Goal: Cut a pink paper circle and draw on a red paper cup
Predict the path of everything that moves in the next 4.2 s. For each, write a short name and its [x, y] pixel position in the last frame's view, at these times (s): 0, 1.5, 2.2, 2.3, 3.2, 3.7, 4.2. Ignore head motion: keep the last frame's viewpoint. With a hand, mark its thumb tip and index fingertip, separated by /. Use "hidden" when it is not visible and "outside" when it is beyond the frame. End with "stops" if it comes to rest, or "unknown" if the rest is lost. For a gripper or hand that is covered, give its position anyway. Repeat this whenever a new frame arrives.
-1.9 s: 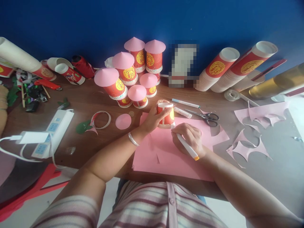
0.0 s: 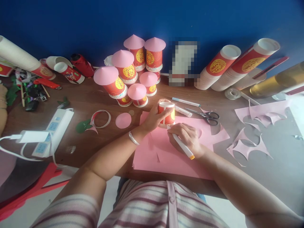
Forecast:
white marker with orange end: [182, 146] [185, 151] [185, 151] [185, 152] [188, 146] stops
right hand: [171, 131]/[169, 134] [171, 135]/[169, 139] [170, 136]/[168, 139] [170, 136]/[168, 140] [174, 131]/[173, 132] [173, 130]/[172, 132] [174, 132]/[173, 137]

